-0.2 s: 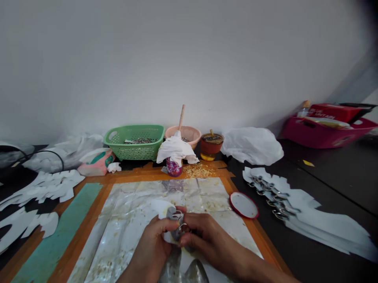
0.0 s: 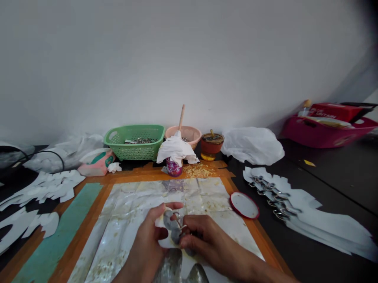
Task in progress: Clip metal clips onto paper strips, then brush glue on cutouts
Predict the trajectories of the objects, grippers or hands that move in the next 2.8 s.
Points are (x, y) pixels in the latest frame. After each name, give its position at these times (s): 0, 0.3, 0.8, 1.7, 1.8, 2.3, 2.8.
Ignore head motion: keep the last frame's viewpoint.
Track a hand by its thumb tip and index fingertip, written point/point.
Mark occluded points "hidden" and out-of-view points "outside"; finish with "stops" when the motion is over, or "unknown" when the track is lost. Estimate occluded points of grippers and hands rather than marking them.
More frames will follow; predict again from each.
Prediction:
white cutout with metal rings: (172, 228) (170, 220) (172, 232) (177, 227) stops
right hand: (176, 238)/(188, 249) (177, 239)/(188, 251) (176, 238)/(189, 251) (190, 212)/(185, 230) (186, 226)/(189, 230) (184, 230)/(195, 237) (188, 227)/(178, 228)

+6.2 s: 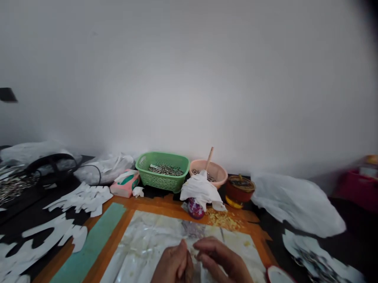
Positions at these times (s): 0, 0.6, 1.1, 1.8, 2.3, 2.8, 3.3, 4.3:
left hand: (185, 238)/(180, 277) (176, 238)/(181, 247) (179, 205)/(184, 224) (208, 189)/(205, 215) (210, 191)/(210, 218) (211, 193)/(213, 219) (215, 193)/(210, 215) (211, 196)/(211, 214)

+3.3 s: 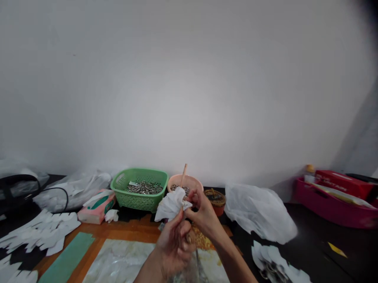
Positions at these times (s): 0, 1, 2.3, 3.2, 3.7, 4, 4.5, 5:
crumpled white tissue: (172, 204) (172, 206) (174, 205) (173, 205) (175, 205) (176, 206) (182, 202) (179, 201)
left hand: (184, 212)/(179, 236) (183, 215)/(181, 235) (181, 216)/(173, 245) (185, 217)/(178, 235) (184, 219)/(177, 244) (182, 216)/(175, 245) (188, 215)/(179, 213) (179, 212)/(186, 209)
right hand: (187, 210)/(189, 201) (186, 215)/(186, 200) (183, 209)/(189, 204) (188, 216)/(186, 208) (189, 209)/(193, 203) (188, 207)/(194, 204) (188, 204)/(194, 214) (187, 201)/(185, 202)

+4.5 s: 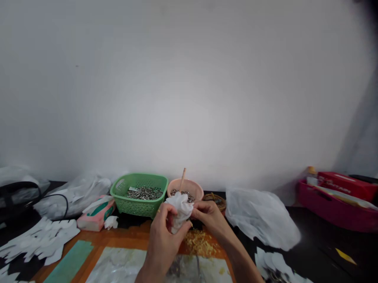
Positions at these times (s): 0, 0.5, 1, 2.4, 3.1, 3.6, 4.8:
left hand: (186, 221)/(177, 219) (177, 218)/(184, 214) (171, 213)/(177, 217) (177, 213)/(175, 219) (176, 219)/(176, 224) (176, 218)/(176, 222) (177, 213)/(170, 219)
right hand: (186, 210)/(192, 220) (184, 207)/(183, 208) (179, 211)/(182, 196) (179, 210)/(184, 213) (180, 217)/(182, 219) (183, 218)/(181, 219) (181, 217)/(180, 213)

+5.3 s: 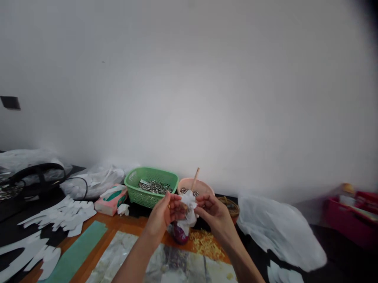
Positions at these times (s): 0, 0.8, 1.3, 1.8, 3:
left hand: (170, 191)/(179, 200) (190, 207)/(183, 202) (191, 209)/(182, 203) unknown
right hand: (194, 206)/(197, 202) (190, 212)/(192, 210) (190, 213)/(190, 204) (191, 214)/(189, 199) (187, 213)/(188, 196)

